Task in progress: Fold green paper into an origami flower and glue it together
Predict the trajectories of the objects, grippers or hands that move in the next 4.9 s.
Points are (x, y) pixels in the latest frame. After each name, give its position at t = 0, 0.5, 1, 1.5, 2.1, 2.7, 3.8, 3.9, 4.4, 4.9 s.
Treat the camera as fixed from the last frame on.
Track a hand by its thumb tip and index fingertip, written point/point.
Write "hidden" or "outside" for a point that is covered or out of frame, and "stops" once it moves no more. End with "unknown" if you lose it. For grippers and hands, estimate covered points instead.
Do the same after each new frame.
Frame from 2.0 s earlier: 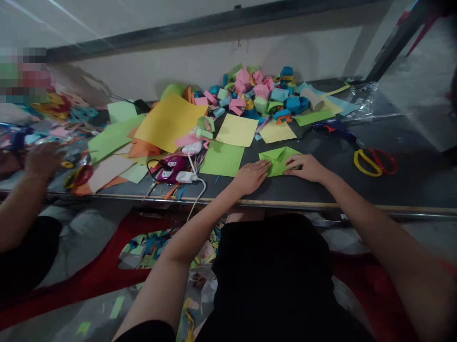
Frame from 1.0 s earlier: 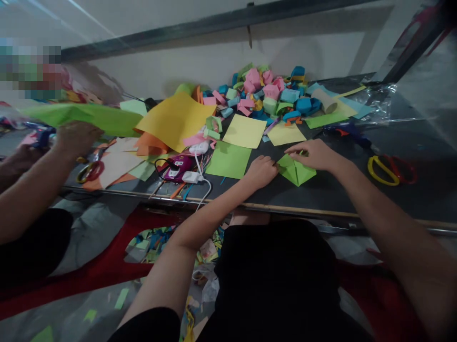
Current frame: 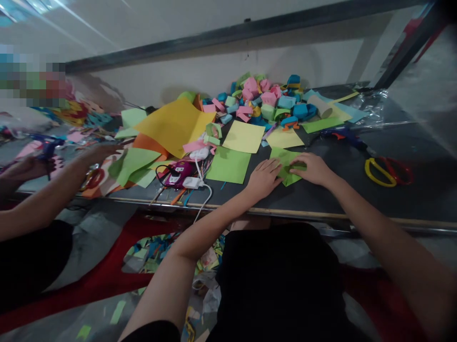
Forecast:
left hand: (282, 178)/(282, 169) (284, 183)/(285, 185) (288, 192)/(290, 189) (295, 209)/(290, 186) (289, 198)/(290, 187) (276, 185)/(269, 184) (275, 184)/(279, 180) (276, 185)/(280, 181) (276, 180)/(277, 179) (279, 186)/(281, 180)
right hand: (290, 168)/(291, 169) (288, 168)/(291, 171) (289, 168)/(290, 170) (290, 194)/(282, 182) (310, 181)/(305, 175) (299, 177)/(279, 172) (297, 194)/(289, 183) (295, 191)/(290, 183) (292, 168)/(291, 170) (289, 166)/(290, 169)

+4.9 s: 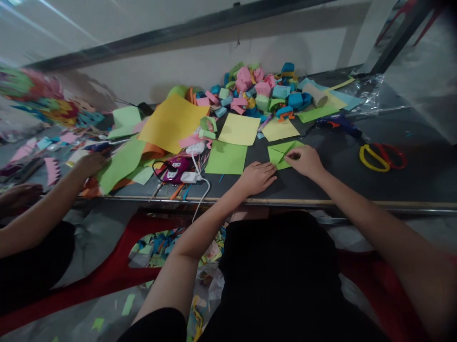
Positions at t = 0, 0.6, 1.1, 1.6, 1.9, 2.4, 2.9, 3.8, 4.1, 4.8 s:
green origami paper: (284, 154) (287, 152) (285, 153) (287, 156) (292, 160) (296, 164) (295, 158) (286, 166) (285, 160) (286, 159)
left hand: (276, 176)/(278, 170) (275, 163)/(281, 154) (274, 163)/(272, 161) (287, 166)/(283, 150) (287, 163)/(291, 154) (279, 162)/(286, 161) (278, 161)/(284, 157) (277, 181)/(278, 166) (279, 170)/(277, 170) (282, 175)/(287, 166)
right hand: (285, 157)/(286, 159) (283, 158)/(277, 154) (278, 162)/(279, 150) (284, 165)/(279, 155) (290, 162)/(289, 164) (304, 156)/(295, 157) (312, 146)/(306, 136) (295, 179)/(288, 163) (295, 173)/(289, 166) (300, 178)/(288, 166)

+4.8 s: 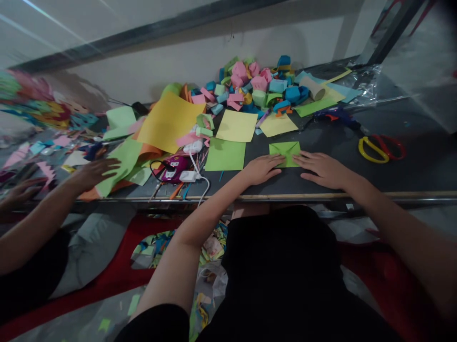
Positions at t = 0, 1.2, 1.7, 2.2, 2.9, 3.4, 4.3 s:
left hand: (281, 170)/(286, 161) (281, 172)/(285, 160) (281, 172)/(285, 160) (277, 164)/(279, 165) (281, 162)/(285, 154) (280, 141)/(266, 154) (283, 154)/(283, 146)
right hand: (300, 173)/(287, 161) (305, 173)/(300, 169) (287, 169)/(277, 148) (290, 165)/(282, 163) (296, 158)/(296, 157) (297, 139)/(305, 150) (291, 153)/(285, 141)

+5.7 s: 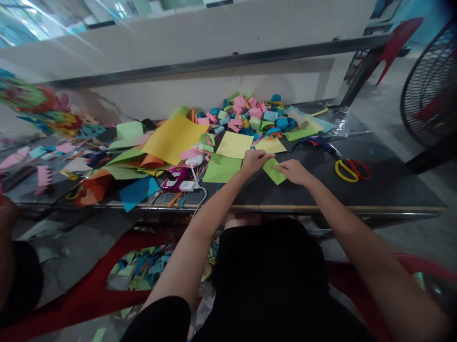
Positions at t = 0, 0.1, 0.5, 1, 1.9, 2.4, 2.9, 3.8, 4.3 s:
green origami paper: (275, 170) (275, 170) (275, 152) (272, 154) (275, 162) (268, 157) (269, 155) (266, 162) (269, 163)
left hand: (274, 152)/(263, 164) (278, 151)/(261, 163) (269, 151)/(265, 157) (272, 155)/(266, 162) (267, 156)/(271, 160) (267, 152)/(263, 149) (272, 158)/(264, 162) (269, 154)/(265, 158) (275, 157)/(261, 167)
right hand: (272, 166)/(284, 176) (271, 166)/(286, 174) (272, 152)/(283, 163) (270, 155)/(274, 157) (277, 153)/(274, 157) (265, 161)/(271, 163) (266, 160)/(272, 162) (264, 164)/(273, 168) (270, 156)/(280, 166)

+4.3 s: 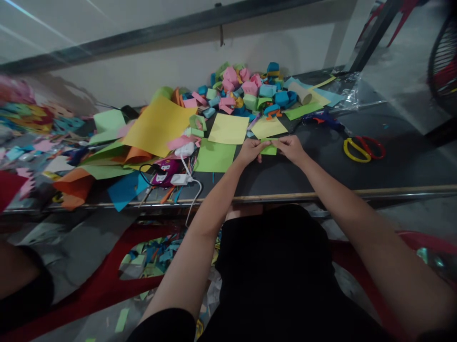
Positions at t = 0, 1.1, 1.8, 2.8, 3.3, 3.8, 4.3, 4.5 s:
black phone: hidden (223, 115) (225, 120) (225, 122) (225, 120) (220, 122) (215, 124) (215, 124)
left hand: (274, 140)/(259, 153) (228, 124)/(218, 117) (229, 127)/(219, 121) (228, 128)/(217, 122) (229, 129)/(221, 120) (207, 107)/(208, 102) (270, 137)/(262, 147) (266, 132)/(264, 142)
right hand: (269, 139)/(280, 150) (266, 142)/(268, 147) (266, 143)/(266, 147) (266, 144)/(265, 148) (266, 144)/(265, 148) (266, 144)/(266, 148) (268, 136)/(272, 144) (264, 142)/(271, 152)

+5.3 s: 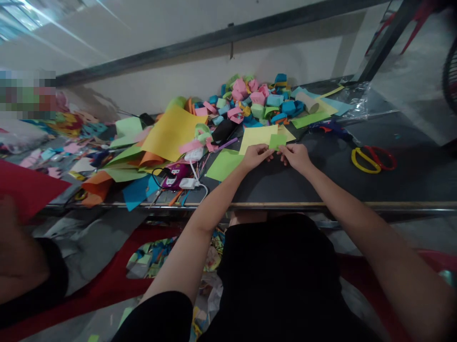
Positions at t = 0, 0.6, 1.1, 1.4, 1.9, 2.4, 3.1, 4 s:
green origami paper: (277, 143) (276, 141) (273, 152) (273, 150) (274, 148) (272, 145) stops
left hand: (276, 148)/(270, 157) (264, 145)/(265, 146) (278, 163)/(273, 145) (270, 144)/(268, 153) (273, 157)/(270, 137) (270, 149)/(269, 140) (267, 141)/(263, 151) (266, 142)/(266, 144)
right hand: (274, 144)/(278, 156) (276, 141)/(278, 154) (270, 152)/(280, 163) (271, 149)/(279, 160) (274, 147)/(279, 158) (277, 141)/(279, 156) (276, 145)/(284, 140) (274, 148)/(280, 153)

